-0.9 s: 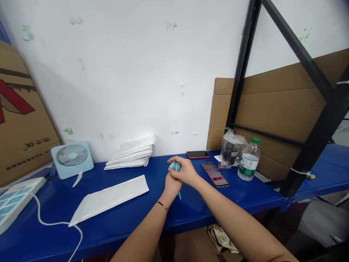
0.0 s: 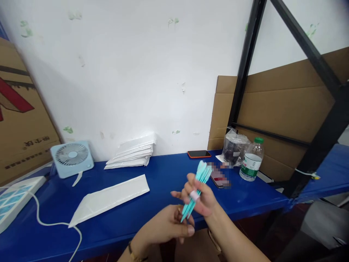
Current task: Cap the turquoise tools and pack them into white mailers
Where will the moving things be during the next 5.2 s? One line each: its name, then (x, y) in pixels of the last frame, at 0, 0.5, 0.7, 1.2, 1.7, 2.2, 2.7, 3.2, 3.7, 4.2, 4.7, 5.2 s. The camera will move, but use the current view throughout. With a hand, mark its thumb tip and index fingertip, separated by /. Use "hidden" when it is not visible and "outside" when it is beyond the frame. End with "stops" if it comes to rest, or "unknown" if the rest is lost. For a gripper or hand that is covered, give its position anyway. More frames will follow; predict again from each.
bunch of turquoise tools: (195, 192) (204, 186) (198, 187) (205, 174) (190, 214) (224, 209) (181, 189) (171, 162) (168, 164) (169, 168) (171, 172) hidden
white padded mailer: (111, 199) (127, 186) (167, 197) (182, 175) (162, 195) (159, 189) (163, 176) (166, 164) (168, 167) (162, 170) (160, 171) (162, 174)
left hand: (188, 223)/(184, 219) (144, 193)/(152, 191) (159, 217)/(170, 221) (150, 196)/(150, 178) (158, 179)/(176, 179) (156, 176)/(164, 173) unknown
right hand: (195, 183)/(195, 191) (197, 174)/(195, 176) (191, 176)/(187, 177) (192, 170)/(196, 175) (182, 200)/(173, 197) (196, 202)/(190, 202) (165, 197)/(161, 192) (172, 174)/(160, 157) (170, 164)/(166, 154) (172, 182)/(165, 175) (175, 180)/(171, 175) (176, 178)/(173, 177)

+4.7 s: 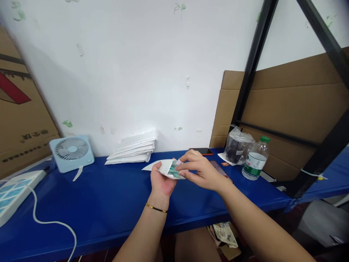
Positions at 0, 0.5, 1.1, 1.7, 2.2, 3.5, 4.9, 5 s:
white padded mailer: (164, 168) (167, 172) (178, 160) (172, 152) stops
white padded mailer: (136, 138) (136, 138) (136, 138) (134, 134) (124, 153) (126, 148) (170, 158) (169, 157)
left hand: (165, 161)/(173, 157) (170, 175)/(175, 160) (163, 167)/(164, 167) (148, 159)/(152, 159) (114, 153)/(127, 148) (138, 147)/(131, 141) (159, 163)/(154, 155) (165, 167)/(164, 161)
right hand: (180, 178)/(176, 172) (181, 176)/(178, 174) (194, 159)/(194, 157) (158, 130)/(159, 136) (149, 155)/(147, 160) (184, 157)/(184, 164) (189, 161)/(182, 156) (192, 160)/(184, 154)

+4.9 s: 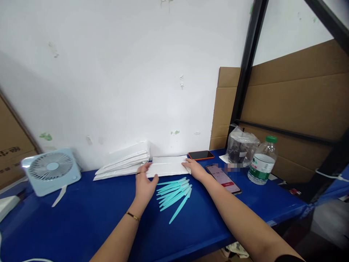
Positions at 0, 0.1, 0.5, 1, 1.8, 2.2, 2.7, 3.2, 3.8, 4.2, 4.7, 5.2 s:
white padded mailer: (168, 168) (167, 167) (170, 160) stops
left hand: (156, 176)/(149, 166) (162, 180)/(161, 172) (165, 175)/(166, 168) (171, 186)/(168, 187) (170, 181)/(167, 180) (164, 182)/(161, 183) (172, 191)/(170, 191) (167, 182)/(166, 184) (169, 187)/(167, 189) (172, 188)/(169, 187) (162, 183)/(161, 182) (170, 193)/(169, 195)
right hand: (189, 168)/(181, 164) (193, 167)/(183, 161) (192, 161)/(189, 158) (184, 180)/(183, 179) (183, 178)/(182, 175) (185, 179)/(186, 177) (185, 187)/(183, 186) (183, 180)/(183, 180) (185, 187)/(186, 184) (187, 182)/(185, 179) (189, 179)/(189, 176) (186, 185)/(187, 184)

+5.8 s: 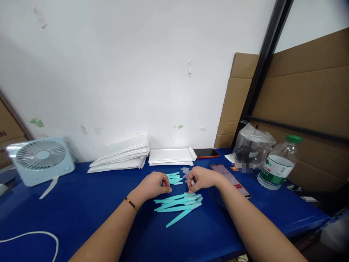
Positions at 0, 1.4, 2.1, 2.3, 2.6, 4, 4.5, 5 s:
turquoise eyebrow razor: (184, 213) (184, 213) (184, 213) (184, 213) (184, 213) (184, 213) (172, 176) (168, 168)
clear plastic cap: hidden hidden hidden hidden hidden (199, 203) (190, 173) (190, 161)
left hand: (171, 191)/(168, 189) (171, 190)/(168, 187) (168, 188)/(165, 184) (176, 209)/(171, 205) (170, 193)/(166, 194) (169, 184)/(170, 178) (173, 180)/(172, 189) (169, 169)/(166, 176)
right hand: (191, 194)/(191, 189) (194, 191)/(193, 185) (190, 185)/(190, 181) (189, 204)/(188, 199) (189, 193)/(189, 190) (202, 206)/(196, 198) (190, 175)/(190, 175) (190, 160)/(190, 164)

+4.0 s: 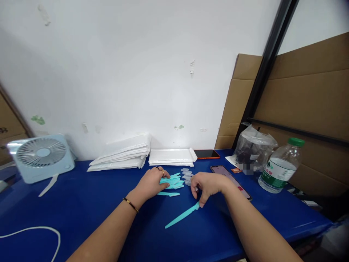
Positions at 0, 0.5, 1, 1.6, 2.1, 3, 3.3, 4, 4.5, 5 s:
turquoise eyebrow razor: (183, 215) (172, 177) (169, 169) (173, 171) (176, 206) stops
turquoise eyebrow razor: (166, 194) (166, 194) (166, 194) (166, 194) (168, 195) (171, 187) (173, 193) (170, 202) stops
clear plastic cap: (198, 205) (190, 174) (191, 162) (182, 169) (192, 205) stops
clear plastic cap: hidden hidden hidden hidden hidden (189, 183) (185, 190) (186, 199) stops
left hand: (169, 185)/(170, 179) (173, 180)/(172, 190) (169, 170)/(166, 177) (172, 173)/(170, 179) (161, 195)/(163, 191) (159, 192)/(162, 194) (161, 193)/(164, 195) (169, 195)/(168, 191) (163, 190)/(164, 193) (165, 191)/(166, 194)
right hand: (202, 208)/(196, 199) (191, 176)/(190, 176) (190, 161)/(190, 164) (182, 168)/(183, 172) (194, 186)/(193, 186) (193, 184)/(190, 184) (189, 190)/(187, 192) (195, 180)/(192, 182) (194, 187)/(192, 189) (193, 190)/(191, 190)

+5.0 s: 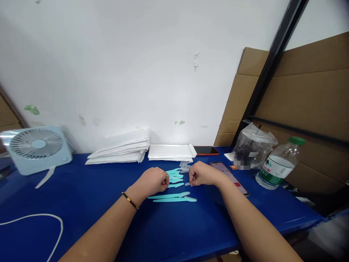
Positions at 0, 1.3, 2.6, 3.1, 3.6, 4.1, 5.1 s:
turquoise eyebrow razor: hidden (171, 180) (173, 204) (171, 204) (167, 194) stops
turquoise eyebrow razor: hidden hidden hidden hidden hidden (172, 175) (174, 199)
clear plastic cap: (188, 184) (182, 189) stops
left hand: (164, 186)/(165, 189) (164, 181)/(165, 181) (168, 184)/(169, 181) (159, 180)/(164, 179) (168, 191)/(166, 188) (165, 179)/(162, 179) (163, 180)/(164, 181)
right hand: (192, 185)/(191, 185) (196, 173)/(194, 173) (190, 168)/(187, 168) (191, 172)/(188, 172) (191, 171)/(189, 171) (183, 177)/(183, 177) (193, 172)/(191, 173)

